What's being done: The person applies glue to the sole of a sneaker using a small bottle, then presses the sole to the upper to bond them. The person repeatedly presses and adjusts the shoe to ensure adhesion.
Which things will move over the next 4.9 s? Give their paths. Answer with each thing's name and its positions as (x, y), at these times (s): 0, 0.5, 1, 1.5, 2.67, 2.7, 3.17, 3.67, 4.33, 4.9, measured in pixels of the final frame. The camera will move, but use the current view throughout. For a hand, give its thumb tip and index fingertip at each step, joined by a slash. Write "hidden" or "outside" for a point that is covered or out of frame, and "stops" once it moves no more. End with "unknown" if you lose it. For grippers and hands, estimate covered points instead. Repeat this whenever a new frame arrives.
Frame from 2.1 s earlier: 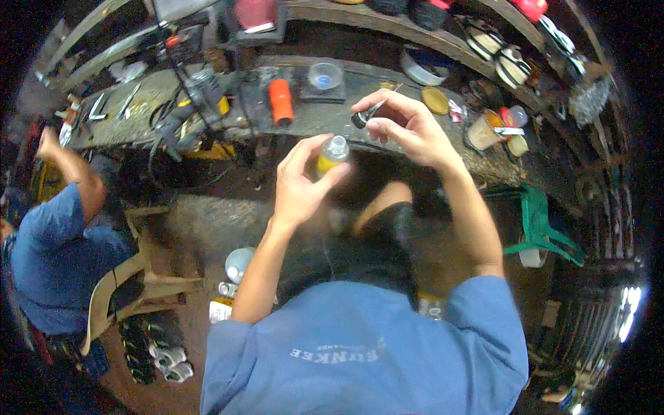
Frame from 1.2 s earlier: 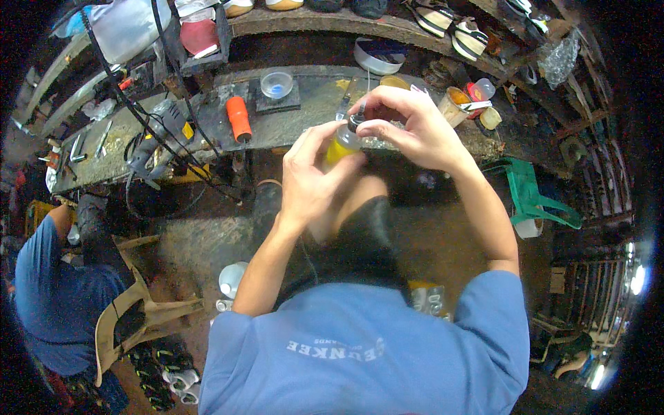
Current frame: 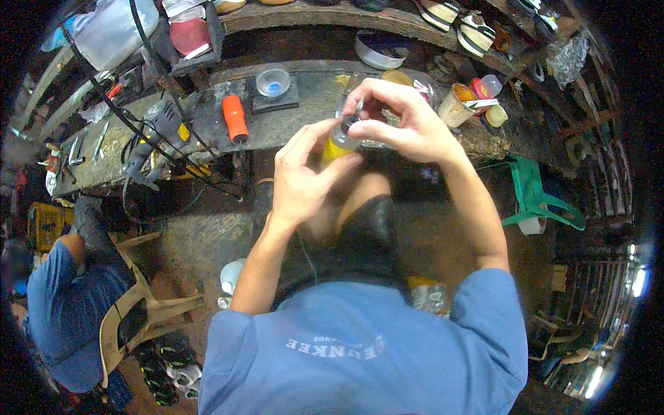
small clear glue bottle with yellow label: (339, 146) (347, 152) (355, 158) (350, 156) hidden hidden (345, 68) (331, 75) stops
black nozzle cap: (351, 123) (364, 131) (370, 137) (363, 136) hidden hidden (352, 55) (334, 60) stops
left hand: (352, 160)/(337, 124) (359, 165)/(346, 133) (365, 174)/(356, 138) (361, 168)/(353, 136) (368, 184)/(366, 208) (365, 179)/(362, 201) (318, 189)/(314, 184) (303, 213)/(302, 208) (291, 213)/(292, 180) (294, 213)/(248, 59)
right hand: (352, 136)/(345, 108) (357, 153)/(349, 116) (372, 147)/(352, 119) (360, 156)/(346, 112) (319, 234)/(312, 197) (316, 228)/(309, 191) (321, 77)/(338, 70) (327, 95)/(352, 74) (537, 136)/(541, 133) unknown

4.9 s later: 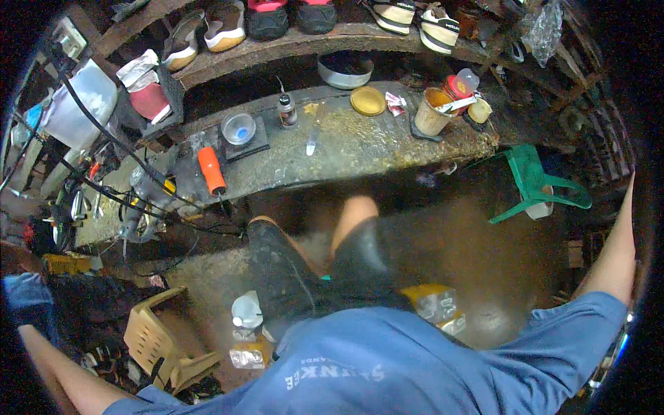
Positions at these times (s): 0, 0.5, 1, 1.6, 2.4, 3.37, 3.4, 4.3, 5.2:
cream sneaker with black trim: (392, 16) (392, 16) (392, 16) (402, 32) (261, 203) (390, 28) stops
cream sneaker with black trim: (439, 29) (439, 29) (439, 29) (439, 29) (439, 29) (438, 21) (439, 24) (312, 198) (277, 233)
left hand: (154, 355)/(96, 314) (153, 349)/(100, 285) (85, 387)/(58, 331) (295, 256)/(294, 254) (217, 231)/(248, 185) (277, 263)/(265, 243) (274, 265)/(262, 245) (234, 194)/(266, 154) (242, 203)/(257, 192)

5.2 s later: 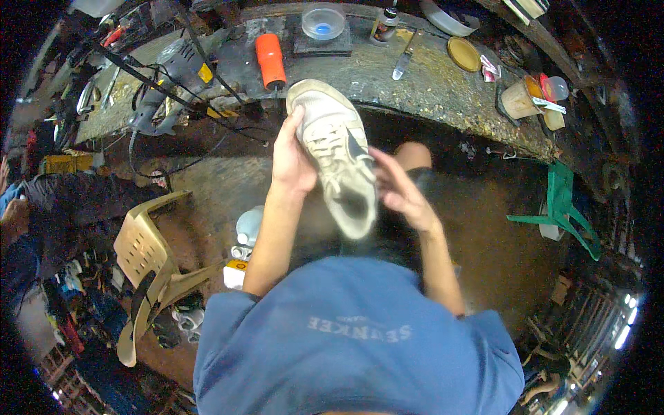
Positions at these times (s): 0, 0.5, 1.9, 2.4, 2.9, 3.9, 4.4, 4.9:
cream sneaker with black trim: (334, 154) (367, 136) (369, 130) (352, 152) (373, 141) (318, 168) (331, 157) (319, 171)
left hand: (301, 107)/(321, 99) (350, 147)/(333, 97) (353, 160)/(308, 89) (340, 215)/(307, 107) (313, 206)/(283, 94) (267, 78)/(283, 70) (349, 154)/(314, 80) (326, 148)/(309, 105)
right hand: (378, 209)/(371, 152) (404, 160)/(371, 145) (420, 181)/(374, 148) (410, 155)/(393, 127) (465, 143)/(434, 116) (335, 242)/(362, 204) (337, 219)/(358, 158) (331, 222)/(335, 173)

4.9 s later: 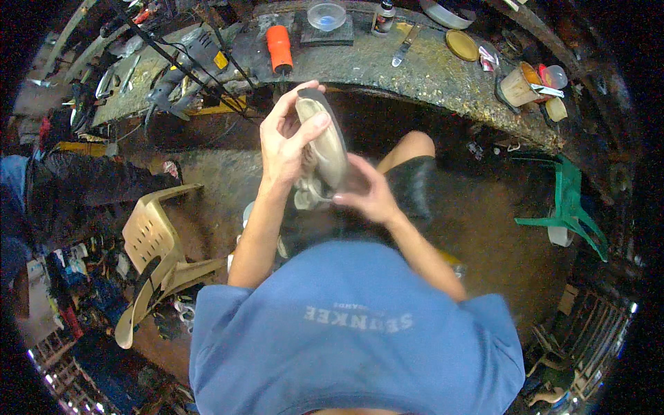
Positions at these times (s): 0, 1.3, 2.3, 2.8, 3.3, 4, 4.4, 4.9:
small clear glue bottle with yellow label: (383, 20) (390, 141) (387, 168) (378, 163) (379, 163) (381, 164) (384, 164) (391, 167)
black nozzle cap: (387, 4) (395, 110) (366, 149) (356, 142) (358, 143) (363, 144) (367, 145) (375, 147)
cream sneaker with black trim: (322, 147) (312, 164) (320, 174) (320, 172) stops
left hand: (326, 119)/(312, 83) (304, 123)/(275, 111) (300, 144)/(285, 118) (306, 146)/(289, 117) (308, 146)/(291, 118) (306, 142)/(290, 113) stops
right hand: (334, 201)/(339, 154) (397, 135)/(393, 117) (371, 186)/(377, 151) (367, 183)/(369, 145) (371, 184)/(370, 145) (374, 186)/(375, 147) (375, 188)/(378, 148) (379, 189)/(383, 149)

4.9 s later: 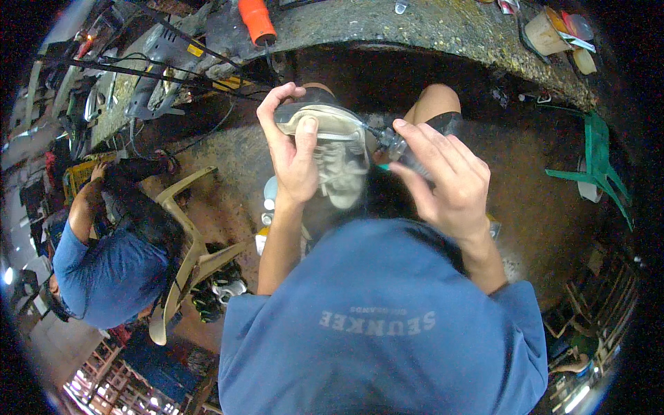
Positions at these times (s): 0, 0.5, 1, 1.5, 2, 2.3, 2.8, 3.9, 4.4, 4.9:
left hand: (311, 119)/(286, 86) (312, 118)/(285, 85) (312, 117)/(286, 84) (315, 117)/(288, 85) (306, 115)/(284, 98) (303, 115)/(283, 100) (324, 121)/(301, 98) (334, 125)/(311, 99) stops

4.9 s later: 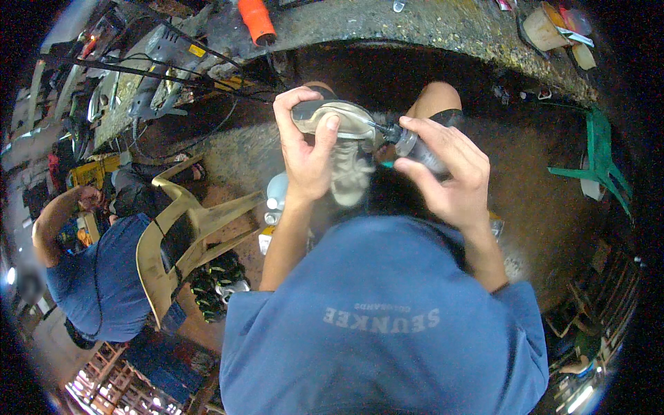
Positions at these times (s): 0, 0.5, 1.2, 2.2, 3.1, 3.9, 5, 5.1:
small clear glue bottle with yellow label: (422, 153) (439, 57) outside outside hidden hidden hidden hidden
black nozzle cap: (393, 133) (436, 24) outside hidden hidden hidden hidden hidden
cream sneaker with black trim: (345, 145) (335, 148) (343, 140) (350, 140) (343, 132) (350, 148) (342, 148) (343, 147)
left hand: (335, 117)/(311, 95) (316, 105)/(299, 97) (340, 93)/(316, 87) (349, 112)/(333, 94) (349, 118)/(336, 90) (351, 120)/(327, 101) (336, 130)/(319, 105) (335, 129)/(319, 105)
right hand: (404, 162)/(409, 121) (429, 52)/(441, 29) outside (353, 104)/(346, 99) (358, 97)/(354, 96) (359, 121)/(347, 114) (355, 106)/(348, 101) (354, 105)/(348, 99)

